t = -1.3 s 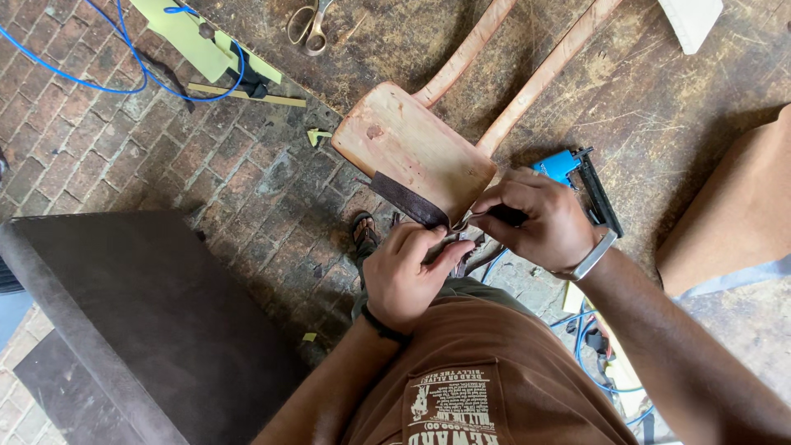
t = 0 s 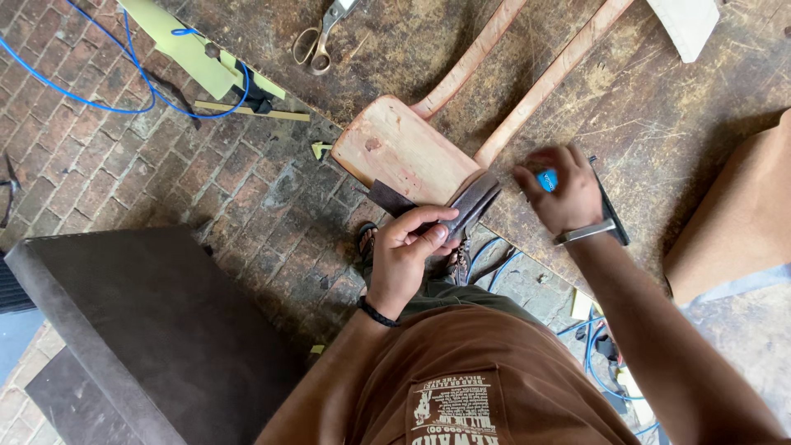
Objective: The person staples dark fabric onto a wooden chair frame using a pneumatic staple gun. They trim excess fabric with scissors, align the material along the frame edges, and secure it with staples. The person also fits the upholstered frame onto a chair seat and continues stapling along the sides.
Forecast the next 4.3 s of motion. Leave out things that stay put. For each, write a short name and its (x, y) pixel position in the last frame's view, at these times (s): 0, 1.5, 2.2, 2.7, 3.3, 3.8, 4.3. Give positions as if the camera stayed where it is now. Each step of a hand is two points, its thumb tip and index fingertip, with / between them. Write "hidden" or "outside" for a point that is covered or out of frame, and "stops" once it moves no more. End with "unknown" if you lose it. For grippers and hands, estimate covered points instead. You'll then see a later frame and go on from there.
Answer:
curved wooden chair frame: (455, 114) (442, 136) (450, 132) (453, 136) (446, 143) (467, 185) (457, 204)
long dark fabric strip: (457, 208) (442, 227) (447, 229) (449, 234) (463, 211) (465, 265) (513, 312)
blue pneumatic staple gun: (571, 192) (528, 281) (528, 287) (540, 287) (634, 238) (712, 262) (712, 262)
left hand: (442, 225)/(452, 210) (444, 247)/(429, 184) (433, 247)/(433, 176) (431, 246)/(433, 183) (433, 241)/(435, 196) (432, 208)/(442, 173) (413, 304)/(457, 240)
right hand: (511, 183)/(534, 161) (512, 321)/(518, 281) (521, 335)/(532, 317) (531, 329)/(544, 310) (607, 259)/(641, 228) (469, 298)/(463, 279) (492, 336)/(497, 331)

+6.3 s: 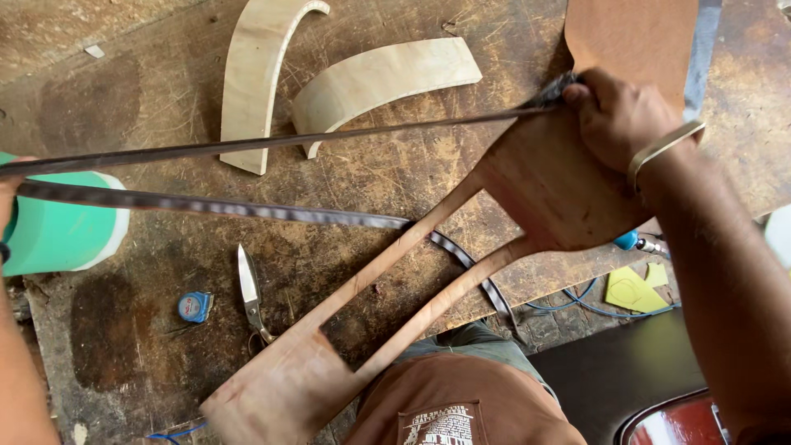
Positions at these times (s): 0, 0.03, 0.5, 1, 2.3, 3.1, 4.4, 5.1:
curved wooden chair frame: (457, 229) (455, 226) (439, 239) (408, 238) (501, 234) (498, 237) (512, 228) (508, 204)
long dark fabric strip: (272, 142) (266, 141) (335, 211) (231, 214) (479, 174) (469, 183) (482, 177) (493, 155)
blue pneumatic staple gun: (628, 239) (628, 239) (628, 239) (628, 239) (628, 239) (563, 279) (470, 197) (494, 188)
left hand: (34, 166)/(30, 159) (34, 166)/(30, 159) (153, 238)/(163, 226) outside (488, 174)/(495, 162) (486, 179)/(489, 175) (485, 192)/(498, 176) (507, 168)/(513, 146)
right hand: (574, 88)/(581, 90) (570, 80)/(578, 82) (590, 36)/(596, 35) (572, 31)/(573, 32) (568, 98)/(570, 97) (542, 308)/(565, 274) (483, 256)/(500, 210) (505, 259)/(529, 211)

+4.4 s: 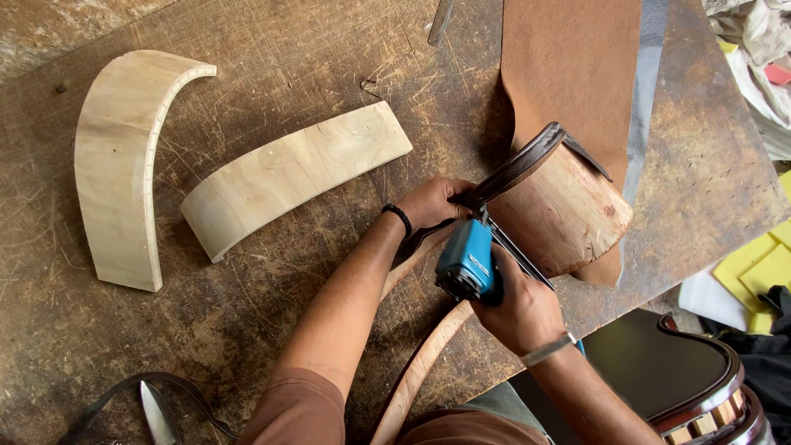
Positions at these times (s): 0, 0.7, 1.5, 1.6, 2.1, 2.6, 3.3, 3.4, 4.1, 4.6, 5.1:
curved wooden chair frame: (501, 253) (501, 236) (490, 246) (490, 245) (480, 271) (457, 247) (478, 218) (505, 215) (536, 170) (542, 181) (565, 197)
long dark fabric strip: (467, 198) (483, 181) (483, 185) (483, 187) (455, 203) (424, 129) (463, 76) (488, 72) (518, 99) (481, 154) (516, 161)
blue pneumatic staple gun: (480, 262) (513, 261) (539, 243) (625, 269) (683, 235) (680, 275) (680, 275) (680, 275) (680, 275) (636, 261) (604, 287)
brown and grey leather sheet: (575, 80) (575, 80) (575, 80) (575, 80) (575, 80) (591, 77) (455, 268) (470, 230) stops
left hand: (471, 214)/(484, 195) (500, 197)/(504, 170) (495, 199)/(504, 177) (494, 202)/(502, 182) (455, 212)/(451, 216) (411, 135)/(439, 137) (457, 95)/(485, 109) (478, 95)/(493, 121) (527, 104)/(518, 101) (480, 157)/(481, 146) (513, 164)/(513, 150)
right hand: (478, 295)/(494, 245) (505, 304)/(528, 250) (528, 301)/(554, 253) (584, 312)/(608, 285) (632, 245)/(671, 223) (541, 234)/(552, 213) (486, 309)/(505, 267) (515, 275)/(519, 253) (551, 198)/(537, 200) (578, 277)/(625, 258) (578, 319)/(608, 291)

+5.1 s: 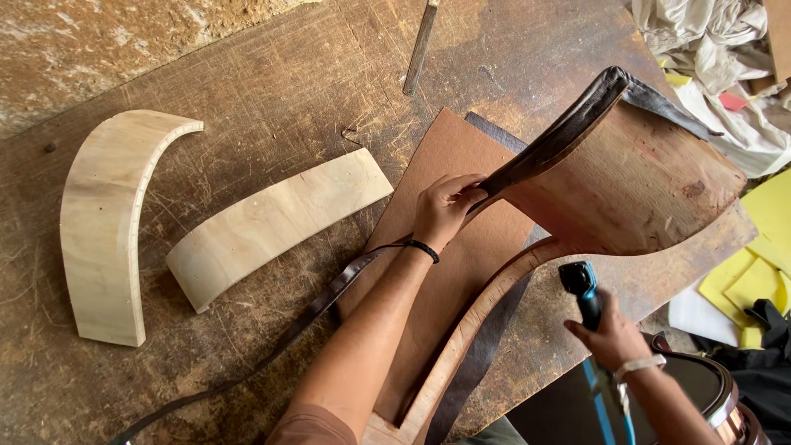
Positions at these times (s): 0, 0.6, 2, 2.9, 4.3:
curved wooden chair frame: (534, 216) (555, 221) (563, 229) (570, 225) (503, 223)
long dark fabric strip: (484, 188) (499, 193) (492, 208) (467, 224) (408, 252)
blue pneumatic staple gun: (586, 297) (505, 242) (494, 251) (483, 252) (445, 267)
left hand: (481, 191)/(480, 179) (497, 197)/(496, 190) (483, 213)/(483, 209) (463, 231)/(456, 230) (399, 254)/(391, 254)
right hand: (570, 328)/(596, 297) (511, 288)/(527, 234) (508, 284)/(517, 246) (495, 293)/(505, 256) (459, 280)/(474, 282)

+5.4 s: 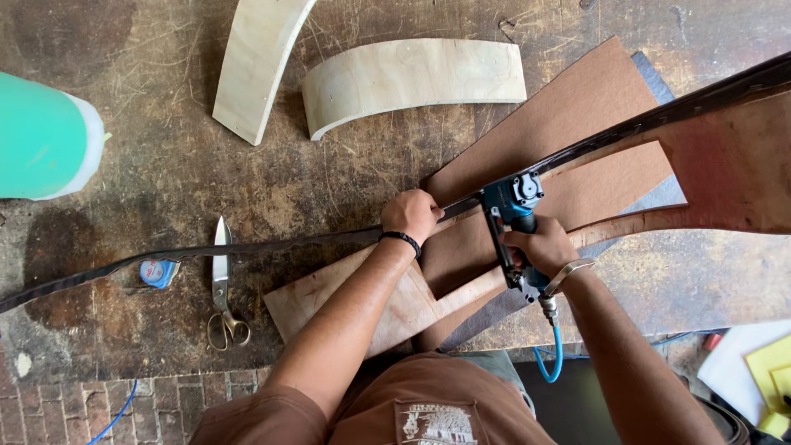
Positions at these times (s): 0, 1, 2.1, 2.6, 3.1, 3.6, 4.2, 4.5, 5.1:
curved wooden chair frame: (581, 204) (582, 201) (572, 192) (621, 179) (666, 196) stops
long dark fabric strip: (455, 208) (427, 220) (353, 252) (389, 228) (328, 295) stops
blue pneumatic staple gun: (514, 220) (490, 230) (426, 262) (498, 293) (512, 267) (520, 248) (452, 256) (410, 274) (325, 285)
left hand: (441, 215)/(433, 215) (419, 228)/(404, 234) (343, 261)/(341, 257) (378, 234)/(373, 238) (462, 292)/(448, 233) (404, 296)/(399, 290) (216, 232)/(187, 208) (125, 186)/(77, 158) (48, 146)/(49, 140)
right hand: (501, 243)/(507, 247) (479, 251)/(479, 245) (415, 292)/(424, 290) (482, 312)/(497, 317) (489, 280)/(489, 269) (521, 249)/(500, 223) (452, 266)/(431, 238) (404, 289)/(393, 259) (309, 303)/(312, 270)

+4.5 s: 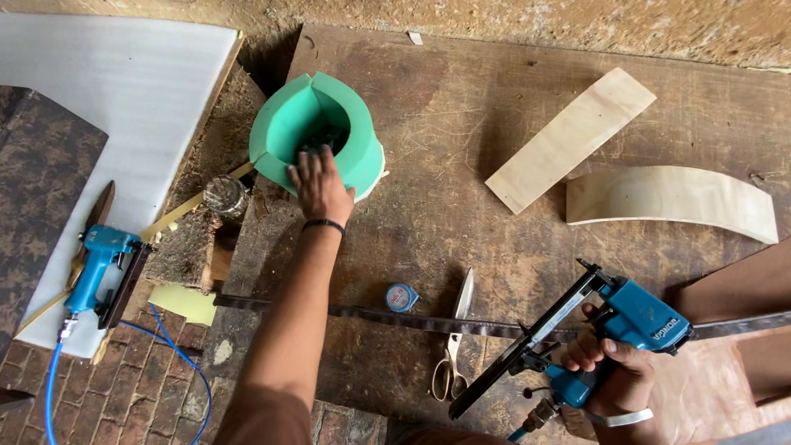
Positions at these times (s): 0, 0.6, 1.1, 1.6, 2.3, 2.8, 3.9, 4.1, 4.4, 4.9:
curved wooden chair frame: (723, 377) (723, 377) (723, 377) (723, 377) (723, 377) (723, 377) outside outside outside outside
long dark fabric strip: (482, 329) (482, 329) (482, 329) (482, 329) (482, 329) (482, 329) (706, 297) (710, 295) (696, 295) (670, 294)
blue pneumatic staple gun: (612, 334) (531, 320) (512, 302) (626, 346) outside outside outside outside (790, 320) (772, 321)
silver strip of staples: hidden hidden (321, 137) (586, 334) hidden hidden hidden hidden hidden hidden
left hand: (350, 188)/(331, 158) (306, 143)/(304, 138) (319, 171)/(320, 161) (559, 331)/(573, 325) (755, 359)/(771, 396) (749, 349)/(745, 359) (718, 287)/(706, 284) (719, 286)/(707, 283) (706, 289)/(698, 286) (688, 291)/(676, 286)
right hand: (609, 346)/(585, 315) (522, 332)/(507, 303) (518, 317)/(497, 289) (630, 370)/(606, 330) outside outside (784, 337)/outside (783, 335)/(784, 339) (781, 337)/(774, 333) (762, 336)/(751, 328)

